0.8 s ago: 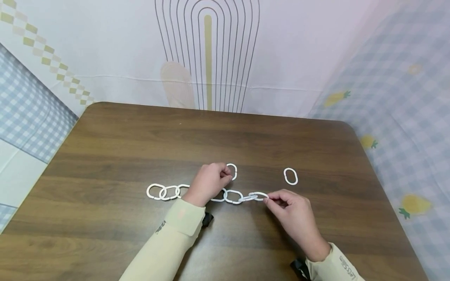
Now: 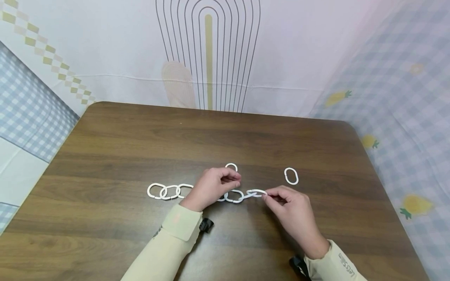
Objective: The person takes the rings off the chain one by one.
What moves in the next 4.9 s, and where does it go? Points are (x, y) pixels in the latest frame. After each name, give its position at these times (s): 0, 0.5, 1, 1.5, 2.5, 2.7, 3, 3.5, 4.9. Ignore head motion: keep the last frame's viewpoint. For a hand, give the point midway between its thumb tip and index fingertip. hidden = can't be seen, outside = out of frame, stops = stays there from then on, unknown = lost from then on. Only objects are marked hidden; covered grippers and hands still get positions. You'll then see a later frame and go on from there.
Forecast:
white oval plastic ring: (257, 193) (255, 193) (256, 191) (254, 187) (248, 186) (248, 186) (246, 185) (245, 185) (241, 186)
white oval plastic ring: (247, 196) (246, 196) (245, 194) (242, 193) (237, 192) (237, 192) (236, 190) (236, 188) (232, 183)
white oval plastic ring: (234, 196) (234, 196) (233, 198) (232, 200) (227, 200) (228, 200) (228, 199) (228, 198) (224, 194)
left hand: (242, 182) (243, 185) (244, 187) (244, 187) (244, 185) (243, 185) (242, 184) (239, 181) (231, 177)
right hand: (265, 196) (264, 194) (264, 190) (260, 185) (252, 183) (252, 183) (250, 182) (252, 181) (250, 185)

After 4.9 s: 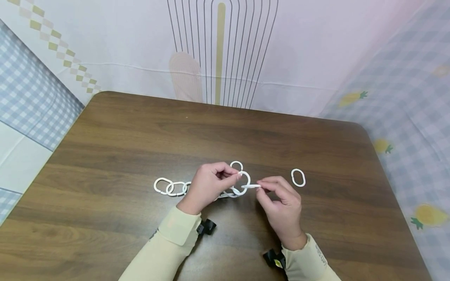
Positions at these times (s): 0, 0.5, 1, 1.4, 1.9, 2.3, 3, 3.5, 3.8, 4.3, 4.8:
white oval plastic ring: (251, 187) (252, 185) (252, 185) (251, 185) (254, 181) (254, 183) (253, 174) stops
white oval plastic ring: (241, 183) (240, 181) (239, 181) (238, 181) (234, 178) stops
left hand: (241, 176) (239, 175) (238, 175) (237, 174) (233, 172) stops

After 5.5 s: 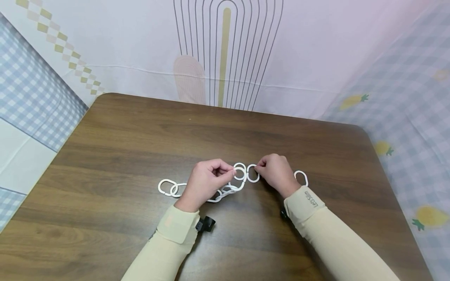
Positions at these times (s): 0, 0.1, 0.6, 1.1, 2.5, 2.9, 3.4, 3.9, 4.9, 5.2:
right hand: (258, 169) (257, 169) (257, 169) (257, 169) (246, 186) (238, 196) (228, 195) (229, 193) (236, 193) (237, 192)

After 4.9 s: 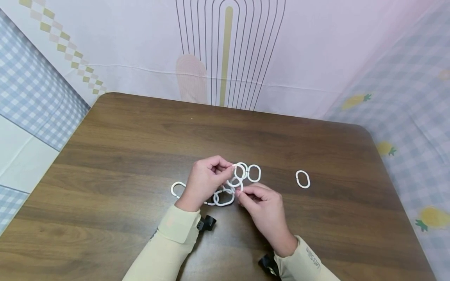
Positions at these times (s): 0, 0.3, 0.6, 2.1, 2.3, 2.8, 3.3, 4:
white oval plastic ring: (235, 186) (236, 185) (238, 184) (245, 184) stops
right hand: (238, 192) (239, 192) (241, 190) (248, 187) stops

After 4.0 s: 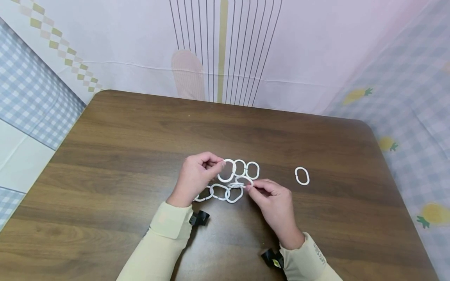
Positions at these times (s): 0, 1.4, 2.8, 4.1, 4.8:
left hand: (227, 164) (222, 163) (222, 163) (222, 169) (229, 173)

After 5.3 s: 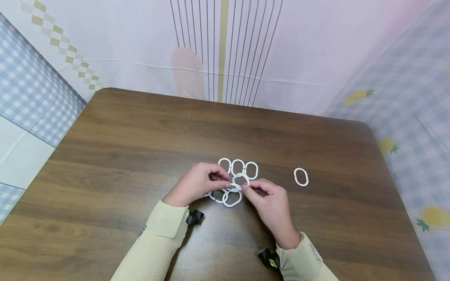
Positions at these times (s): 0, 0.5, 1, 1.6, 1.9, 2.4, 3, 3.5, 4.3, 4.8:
white oval plastic ring: (240, 182) (241, 182) (242, 184) (242, 187) (242, 189) (242, 189) (242, 189) (240, 188) (246, 183) (256, 175)
left hand: (232, 183) (232, 186) (231, 183) (229, 183) (229, 182) (227, 181) (224, 179) stops
right hand: (244, 186) (244, 187) (246, 187) (247, 189) (246, 190) (246, 190) (247, 190) (245, 188) (251, 180) (262, 172)

